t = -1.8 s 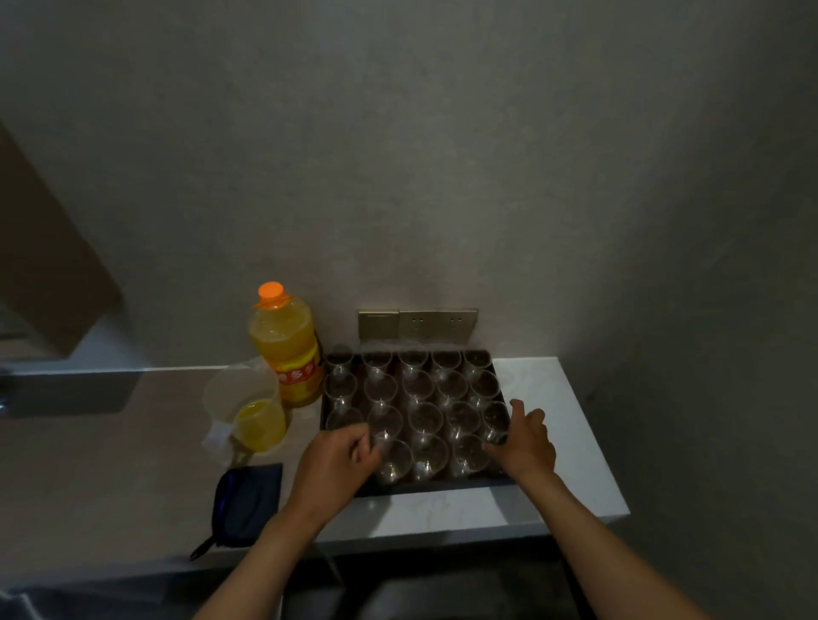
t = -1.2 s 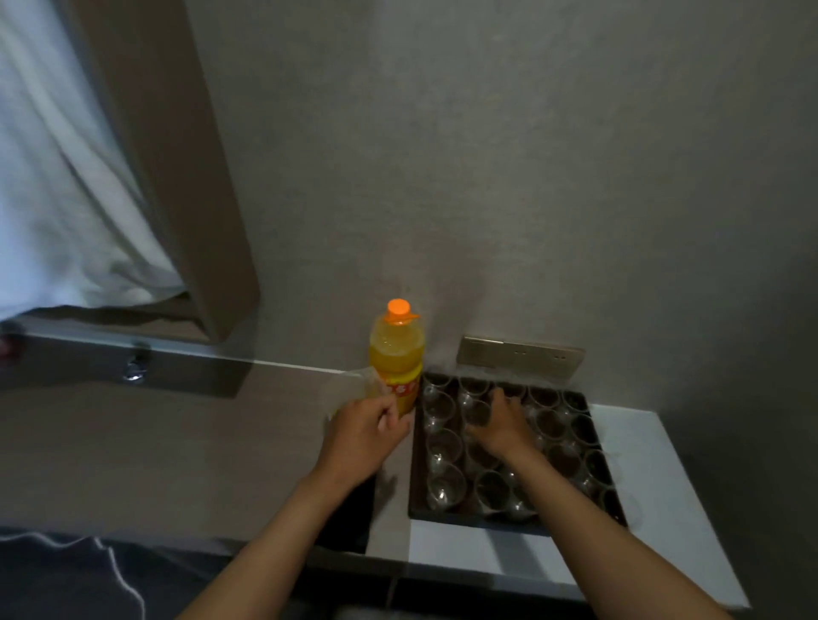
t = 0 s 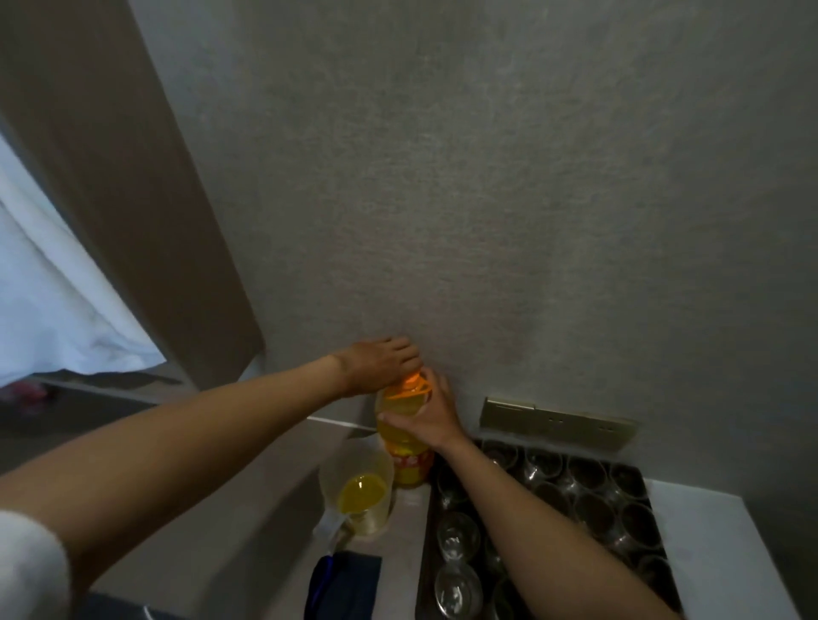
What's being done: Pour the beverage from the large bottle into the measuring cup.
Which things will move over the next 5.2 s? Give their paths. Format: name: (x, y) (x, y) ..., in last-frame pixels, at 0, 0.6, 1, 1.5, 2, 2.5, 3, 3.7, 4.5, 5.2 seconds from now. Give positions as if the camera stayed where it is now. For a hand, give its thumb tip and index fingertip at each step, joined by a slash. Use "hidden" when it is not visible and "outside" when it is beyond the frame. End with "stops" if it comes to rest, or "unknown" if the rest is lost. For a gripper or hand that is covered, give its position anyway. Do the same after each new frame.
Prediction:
large orange juice bottle: (406, 437) (408, 443) (410, 451) (410, 452) (407, 449) (403, 432) (386, 400) (364, 431) (396, 514) (434, 499)
orange bottle cap: (412, 378) (412, 373) hidden hidden hidden (414, 340) (396, 275) (406, 203) (372, 270) (334, 325)
left hand: (394, 377)/(394, 375) (420, 363)/(392, 355) (424, 370)/(410, 350) (431, 375)/(405, 381) (430, 344)/(430, 379) (401, 322)/(419, 351) (387, 253)/(401, 288) (401, 164)/(415, 220) (361, 237)/(379, 281) (323, 310)/(344, 327)
right hand: (380, 418)/(415, 371) (380, 418)/(407, 378) (386, 421)/(411, 387) (386, 413)/(409, 383) (375, 416)/(409, 380) (368, 418)/(393, 368) (347, 376)/(383, 318) (342, 464)/(414, 352) (368, 515)/(426, 422) (415, 525)/(435, 417)

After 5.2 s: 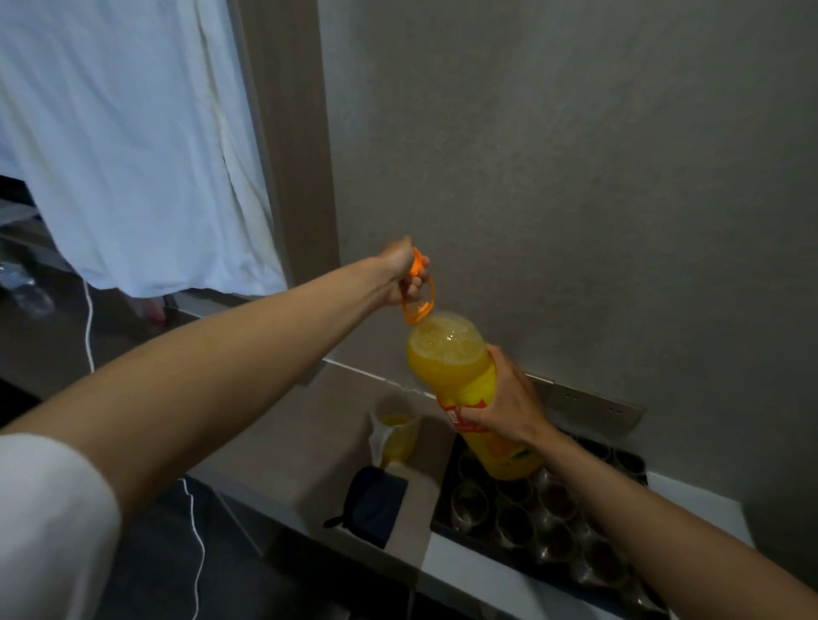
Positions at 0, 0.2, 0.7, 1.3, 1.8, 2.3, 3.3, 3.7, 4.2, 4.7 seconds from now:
large orange juice bottle: (468, 391) (469, 398) (474, 402) (477, 412) (478, 415) (482, 412) stops
orange bottle cap: (417, 263) (416, 276) (412, 295) (412, 316) (413, 319) (415, 316) (418, 319) (420, 315) stops
left hand: (409, 254)/(424, 264) (404, 262)/(421, 277) (401, 283)/(414, 294) (400, 302)/(414, 316) (401, 303)/(414, 320) (404, 302)/(418, 315) (410, 311)/(421, 318) (411, 308)/(423, 315) (410, 308)/(422, 313) (408, 301)/(420, 312)
right hand: (450, 412)/(474, 347) (454, 416)/(473, 353) (463, 423)/(474, 358) (465, 437)/(473, 370) (462, 435)/(472, 374) (470, 435)/(478, 372) (473, 436)/(481, 372) stops

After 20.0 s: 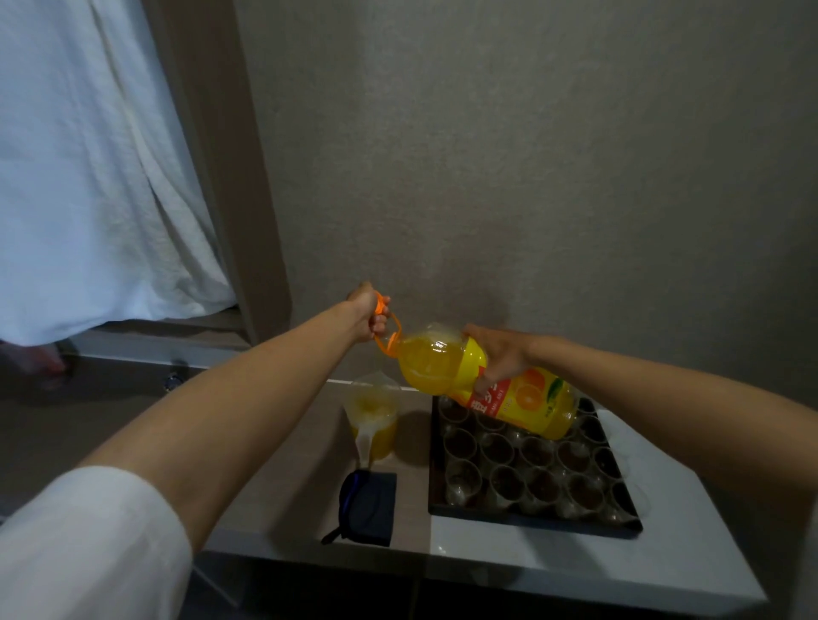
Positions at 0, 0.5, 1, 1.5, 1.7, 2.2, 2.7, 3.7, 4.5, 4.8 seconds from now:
large orange juice bottle: (477, 380) (476, 384) (473, 391) (469, 399) (469, 401) (467, 405) (467, 403) (468, 403) (445, 344) (439, 325)
orange bottle cap: (381, 304) (380, 310) (379, 319) (378, 327) (378, 329) (379, 336) (379, 337) (379, 333) (388, 232) (420, 206)
left hand: (368, 296)/(385, 303) (366, 302)/(383, 309) (365, 310)/(382, 318) (365, 318)/(381, 324) (364, 319)/(380, 328) (364, 325)/(380, 334) (365, 326)/(382, 336) (367, 328)/(383, 332) (372, 216)/(393, 232) (405, 189)/(424, 208)
right hand: (475, 397)/(458, 343) (474, 401)/(457, 344) (472, 409)/(456, 352) (464, 417)/(451, 357) (465, 416)/(450, 360) (462, 418)/(451, 363) (465, 416)/(451, 361) (463, 418)/(451, 363) (428, 365)/(445, 304) (415, 349)/(452, 286)

